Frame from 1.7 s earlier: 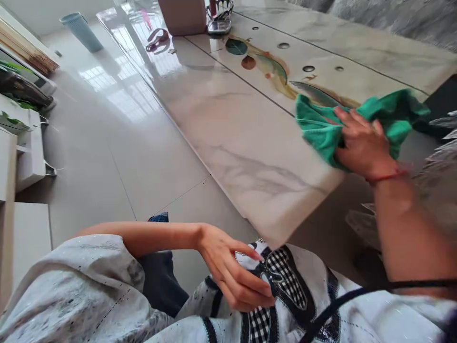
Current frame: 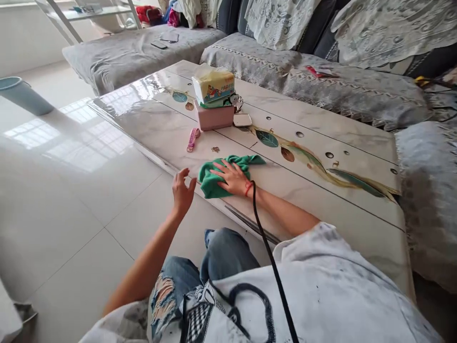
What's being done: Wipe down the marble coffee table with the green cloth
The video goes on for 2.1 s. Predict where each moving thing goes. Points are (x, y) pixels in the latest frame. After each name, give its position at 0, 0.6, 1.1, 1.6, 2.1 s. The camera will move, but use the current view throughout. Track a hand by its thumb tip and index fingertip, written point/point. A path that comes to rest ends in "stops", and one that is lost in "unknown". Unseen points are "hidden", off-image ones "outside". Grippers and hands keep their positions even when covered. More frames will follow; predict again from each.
green cloth: (225, 175) (307, 144) (278, 192) (235, 159) (226, 149)
pink hair clip: (193, 140) (193, 140) (196, 133) (191, 124) (178, 116)
left hand: (196, 178)/(191, 170) (215, 154)/(215, 151) (194, 138)/(196, 138) (196, 127)/(193, 128) (203, 122)/(198, 98)
right hand: (221, 184)/(213, 172) (289, 141)/(293, 137) (275, 201)/(267, 191) (222, 164)/(219, 156) (212, 155)/(210, 144)

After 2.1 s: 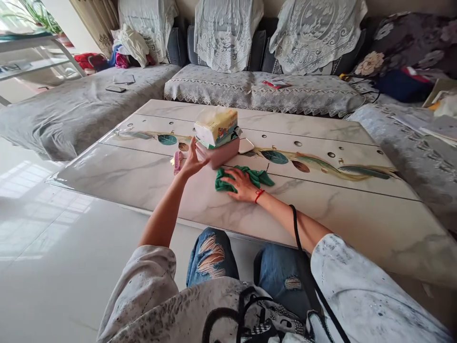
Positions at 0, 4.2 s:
green cloth: (241, 179) (191, 190)
pink box stacked with tissue packs: (218, 138) (213, 128)
left hand: (207, 159)/(193, 137) (183, 200)/(174, 185)
right hand: (230, 191)/(221, 179) (194, 196)/(191, 194)

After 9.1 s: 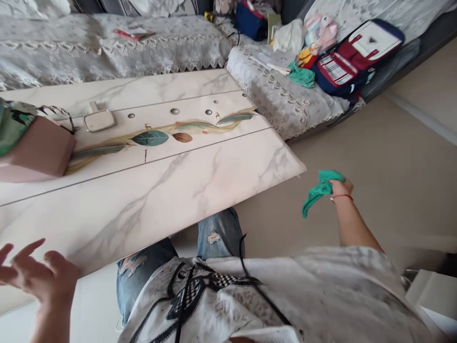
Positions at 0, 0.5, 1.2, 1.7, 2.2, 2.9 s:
green cloth: hidden (271, 143) (94, 191) (190, 100) (114, 132) (126, 139)

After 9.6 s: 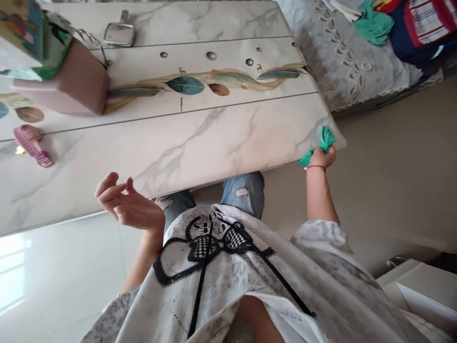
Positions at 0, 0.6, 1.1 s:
green cloth: (320, 146) (141, 227) (208, 205)
left hand: (122, 203)/(121, 195) (64, 254)/(61, 241) (188, 200)/(183, 184)
right hand: (304, 141)/(294, 132) (140, 217)/(135, 201) (220, 174)/(208, 176)

